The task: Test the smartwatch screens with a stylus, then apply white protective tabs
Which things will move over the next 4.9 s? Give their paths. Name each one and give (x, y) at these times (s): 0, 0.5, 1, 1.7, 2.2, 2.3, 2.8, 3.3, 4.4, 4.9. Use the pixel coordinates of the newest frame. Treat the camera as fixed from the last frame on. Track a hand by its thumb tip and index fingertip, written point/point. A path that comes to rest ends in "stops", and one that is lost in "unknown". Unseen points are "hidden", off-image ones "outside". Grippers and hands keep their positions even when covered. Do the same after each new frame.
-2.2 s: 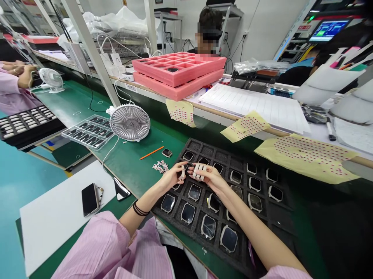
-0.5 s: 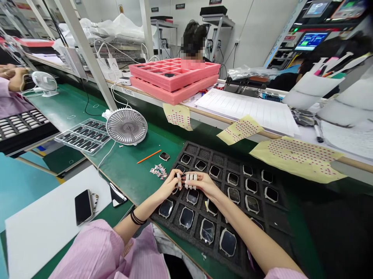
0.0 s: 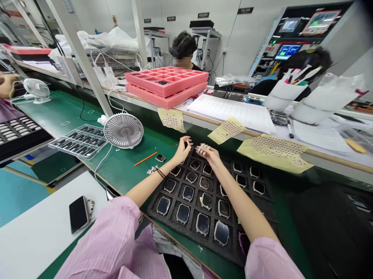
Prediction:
stack of silver smartwatches: (202, 150) (200, 153) (200, 153) (207, 155) (217, 157) (214, 158) hidden hidden hidden hidden
stack of silver smartwatches: hidden hidden hidden hidden hidden hidden hidden (237, 165) (261, 172) (263, 184)
left hand: (190, 146)/(190, 139) (188, 148)/(187, 142) (189, 149)/(189, 143) (202, 160)/(208, 146) (208, 158)/(216, 152) (207, 158)/(214, 150) (202, 156)/(206, 150) (237, 170)/(241, 164) (257, 178)/(267, 172) (258, 188)/(267, 185)
right hand: (198, 147)/(201, 146) (196, 151)/(198, 148) (196, 152)/(198, 149) (204, 153)/(205, 151) (223, 150)/(219, 151) (220, 152)/(221, 150) (210, 162)/(209, 155) (195, 172)/(191, 166) (196, 172)/(191, 163) (196, 176)/(193, 164)

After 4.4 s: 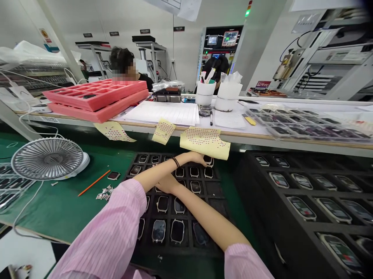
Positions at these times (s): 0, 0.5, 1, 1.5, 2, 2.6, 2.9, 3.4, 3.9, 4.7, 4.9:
stack of silver smartwatches: (207, 161) (210, 171) (198, 173) (169, 165) (134, 181) (130, 183) (132, 183) (133, 182) (129, 186) stops
left hand: (205, 167)/(212, 159) (207, 176)/(214, 171) (194, 176)/(201, 172) (168, 174)/(173, 161) (128, 190)/(137, 175) (110, 194)/(114, 192) (112, 193)/(113, 194) (113, 185)/(119, 184) (119, 194)/(122, 195) (121, 194)/(120, 187) (116, 196)/(117, 194)
right hand: (153, 181)/(147, 173) (154, 184)/(149, 173) (154, 184)/(148, 174) (156, 167)/(157, 161) (125, 188)/(128, 177) (131, 177)/(125, 177) (133, 176)/(125, 177) (134, 175)/(124, 176) (130, 179)/(121, 182) (127, 181)/(120, 186) (129, 181)/(120, 182)

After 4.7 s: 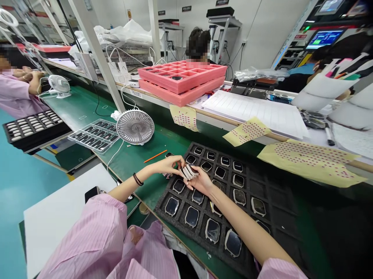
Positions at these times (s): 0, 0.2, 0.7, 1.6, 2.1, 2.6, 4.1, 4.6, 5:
left hand: (185, 176)/(182, 168) (177, 175)/(175, 172) (173, 168)/(175, 170) (186, 178)/(183, 170) (169, 174)/(166, 172) (170, 173)/(171, 171) (186, 178)/(187, 168) (172, 177)/(172, 176) (177, 162)/(179, 160)
right hand: (190, 166)/(182, 168) (190, 166)/(181, 163) (193, 164)/(182, 163) (188, 169)/(178, 170) (190, 167)/(178, 166) (191, 166)/(180, 166) (186, 170)/(181, 177) (190, 167)/(178, 167) (194, 164)/(186, 157)

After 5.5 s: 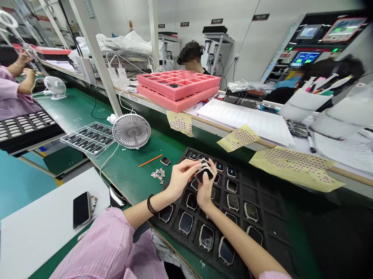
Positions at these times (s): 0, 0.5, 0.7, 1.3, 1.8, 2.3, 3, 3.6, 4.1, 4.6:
stack of silver smartwatches: (205, 171) (208, 170) (204, 168) (192, 175) (193, 174) (196, 172) (209, 176) (210, 182) (217, 178) (214, 179)
left hand: (201, 165)/(202, 163) (201, 174)/(206, 165) (194, 170)/(201, 164) (179, 199)/(188, 170) (185, 199)/(189, 172) (193, 180)/(205, 161) (209, 184)/(215, 167) (213, 191)/(218, 174) (204, 163)/(202, 156) (197, 164)/(203, 158)
right hand: (205, 173)/(210, 159) (209, 171)/(213, 158) (205, 170)/(208, 157) (194, 172)/(192, 158) (193, 172)/(189, 159) (194, 169)/(198, 155) (212, 174)/(206, 167) (207, 184)/(206, 176) (214, 176)/(213, 170) (210, 180)/(209, 173)

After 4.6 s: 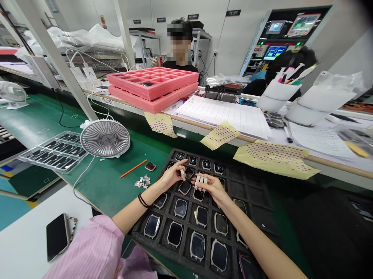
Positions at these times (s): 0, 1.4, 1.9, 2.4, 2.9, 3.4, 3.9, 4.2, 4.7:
stack of silver smartwatches: (201, 182) (200, 183) (200, 183) (200, 182) (251, 175) (255, 176) (251, 176) (242, 177) hidden
left hand: (183, 168)/(188, 160) (181, 169)/(186, 161) (180, 170)/(186, 161) (181, 169)/(185, 164) (217, 176)/(225, 174) (251, 174)/(250, 165) (248, 187)/(255, 173) (248, 192)/(247, 176) (254, 173)/(252, 168)
right hand: (196, 184)/(196, 175) (195, 184)/(195, 175) (195, 184)/(195, 175) (195, 185)/(194, 175) (244, 169)/(248, 169) (249, 173)/(254, 170) (258, 170)/(249, 170) (262, 178)/(255, 177) (267, 182)/(261, 182)

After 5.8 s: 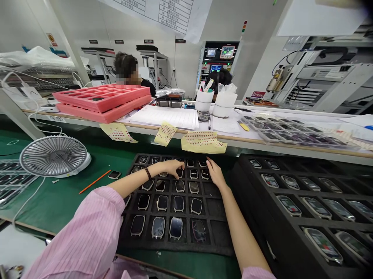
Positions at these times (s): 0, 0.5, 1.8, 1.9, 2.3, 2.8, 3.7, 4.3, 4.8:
stack of silver smartwatches: (180, 172) (168, 167) (151, 170) (146, 167) (136, 171) (137, 172) (132, 180) (131, 182) (128, 180)
left hand: (177, 180)/(183, 171) (171, 167)/(174, 164) (146, 174)/(155, 169) (142, 172)/(151, 166) (130, 175)/(143, 169) (133, 179)/(141, 165) (104, 198)/(106, 196) (102, 190)/(102, 192) (120, 179)/(123, 180)
right hand: (206, 162)/(203, 157) (206, 163)/(202, 159) (205, 165)/(203, 161) (205, 165)/(203, 161) (203, 164)/(201, 160) (140, 171)/(143, 164) (133, 172)/(128, 174) (132, 174)/(128, 173) (130, 173)/(129, 169)

